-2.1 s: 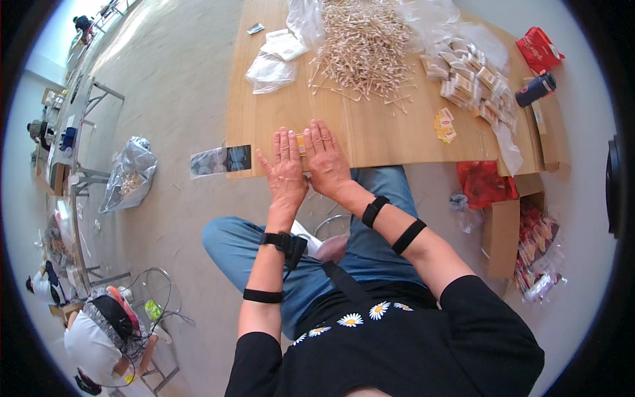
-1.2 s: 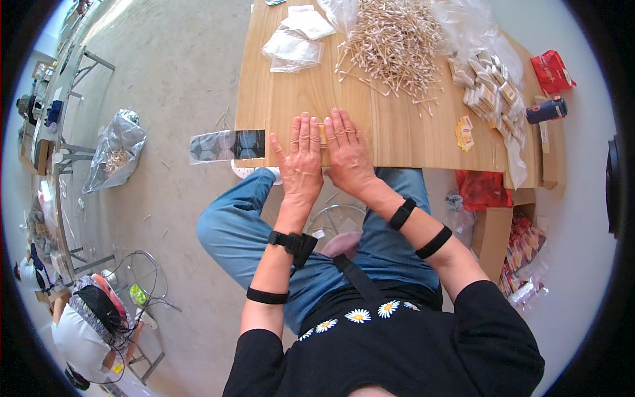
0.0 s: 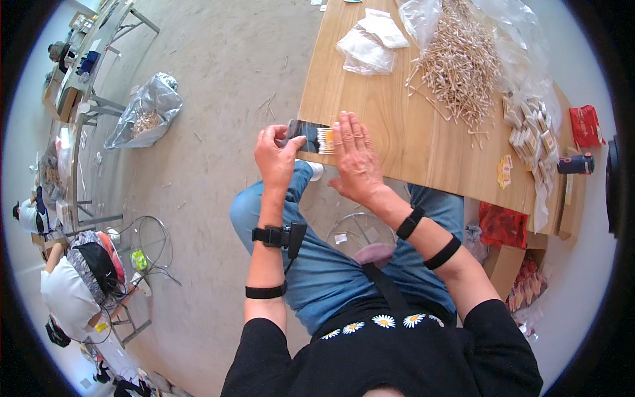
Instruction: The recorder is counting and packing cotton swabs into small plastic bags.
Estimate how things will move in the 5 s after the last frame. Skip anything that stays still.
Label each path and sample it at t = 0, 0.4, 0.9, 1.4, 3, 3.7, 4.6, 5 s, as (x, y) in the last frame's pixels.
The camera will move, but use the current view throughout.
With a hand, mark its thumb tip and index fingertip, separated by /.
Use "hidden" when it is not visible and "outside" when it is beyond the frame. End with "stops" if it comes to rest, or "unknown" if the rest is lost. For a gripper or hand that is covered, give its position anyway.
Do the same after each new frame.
row of cotton swabs with yellow label: (331, 141) (312, 136) (297, 126) (289, 130) stops
small clear plastic bag: (291, 134) (292, 133) (259, 127) (267, 130) (274, 131) stops
left hand: (298, 138)/(286, 130) (287, 130)/(285, 128) (290, 126)/(290, 124) (273, 142)/(276, 151) (283, 154)/(282, 156) (396, 95)/(393, 93) (392, 87)/(386, 82) (380, 136)/(380, 133)
right hand: (333, 178)/(339, 123) (319, 172)/(320, 121) (300, 150)/(302, 113) (293, 157)/(302, 114) (430, 109)/(436, 100) (428, 144)/(426, 140) (419, 145)/(418, 139) (427, 141)/(427, 137)

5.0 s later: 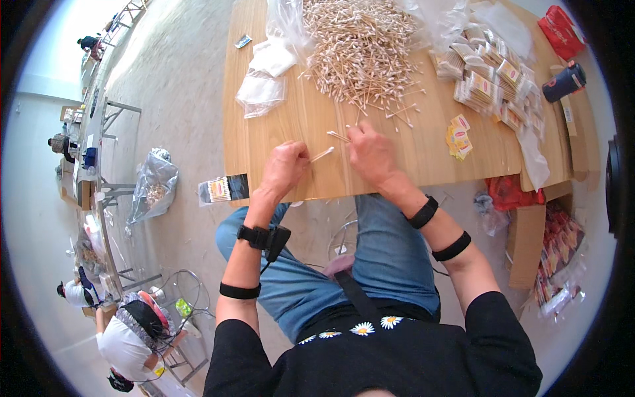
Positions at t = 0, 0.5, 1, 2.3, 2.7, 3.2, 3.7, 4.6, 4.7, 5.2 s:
row of cotton swabs: (319, 156) (325, 155) (334, 160) stops
left hand: (304, 160)/(303, 157) (318, 160)/(319, 157) (332, 172)/(327, 157) (364, 184)/(341, 144) unknown
right hand: (354, 144)/(354, 140) (362, 145)/(361, 139) (365, 140)/(366, 136) (363, 122)/(365, 119) (371, 107)/(371, 104) (354, 131)/(354, 128) (410, 121)/(409, 119) (361, 122)/(359, 119) (365, 121)/(363, 119) (368, 125)/(367, 123)

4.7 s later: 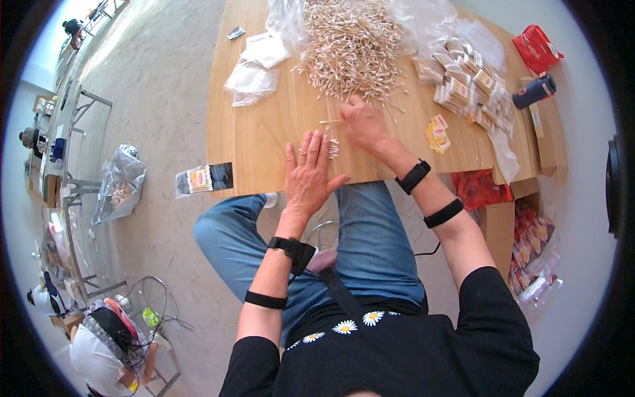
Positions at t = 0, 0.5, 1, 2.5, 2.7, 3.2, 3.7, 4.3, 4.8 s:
row of cotton swabs: (321, 149) (320, 149) (320, 149) (320, 147) (312, 151) (291, 159) (289, 158) (278, 155) (273, 156)
right hand: (347, 117)/(345, 115) (349, 121)/(349, 119) (341, 138)/(343, 133) (341, 146)/(340, 136) (337, 174)/(335, 137) (308, 189)/(299, 145) (305, 183)/(297, 141) (299, 188)/(290, 141) (290, 185)/(279, 143)

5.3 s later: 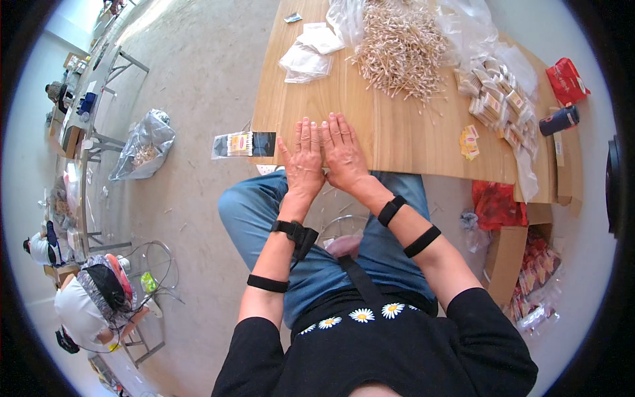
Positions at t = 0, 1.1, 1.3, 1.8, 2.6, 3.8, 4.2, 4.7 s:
row of cotton swabs: (320, 137) (327, 137) (331, 137) (314, 143) (268, 142) (271, 144) (267, 144) (262, 144)
left hand: (318, 165)/(313, 124) (249, 161)/(249, 164) (241, 144)/(247, 149) (243, 138)/(245, 139) (242, 136)/(243, 137) (241, 137)/(243, 136) (240, 136)/(243, 135) (229, 138)/(236, 139)
right hand: (327, 167)/(329, 121) (333, 176)/(331, 125) (334, 177)/(335, 124) (314, 185)/(317, 127) (264, 166)/(271, 129) (272, 173)/(280, 128) (268, 165)/(274, 127) (268, 172)/(275, 126)

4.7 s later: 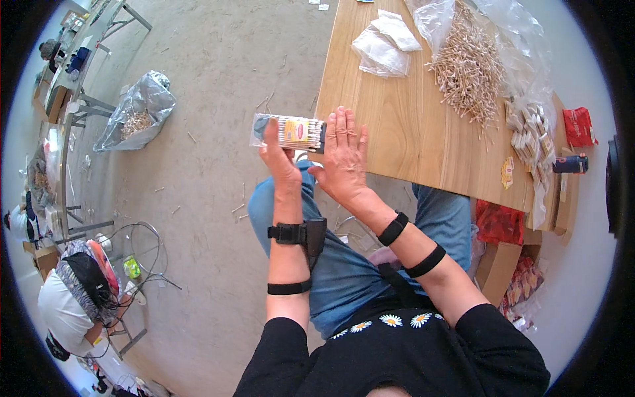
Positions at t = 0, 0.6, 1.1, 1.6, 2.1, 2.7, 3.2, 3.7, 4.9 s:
left hand: (273, 120)/(278, 122) (271, 118)/(273, 120) (272, 119)/(273, 120) (267, 115)/(269, 119) (274, 116)/(272, 121) (271, 116)/(272, 120) (241, 149)/(241, 154) (416, 177)/(412, 175) (557, 306)/(540, 306)

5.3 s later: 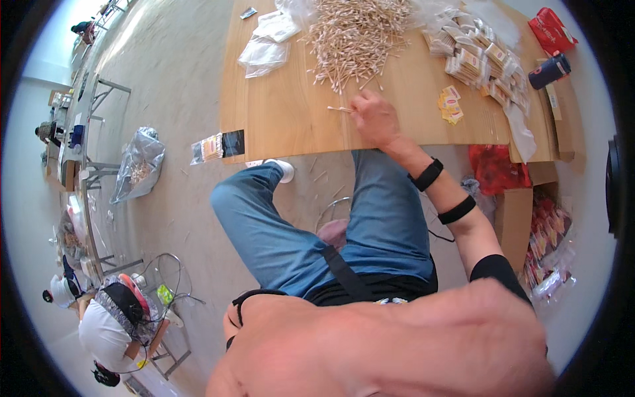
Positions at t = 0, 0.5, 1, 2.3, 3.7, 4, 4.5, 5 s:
small bunch of cotton swabs: (341, 109) (328, 116) (333, 117) (331, 124) stops
left hand: outside/(351, 387) (338, 386)/(424, 311) (343, 158)/(313, 116) (347, 161)/(328, 110) (347, 162)/(329, 112) (351, 162)/(335, 108) stops
right hand: (357, 112)/(357, 110) (347, 114)/(347, 113) (356, 113)/(355, 113) (365, 78)/(366, 81) (341, 114)/(339, 115) (341, 97)/(343, 95) (343, 80)/(351, 82) (347, 100)/(348, 98)

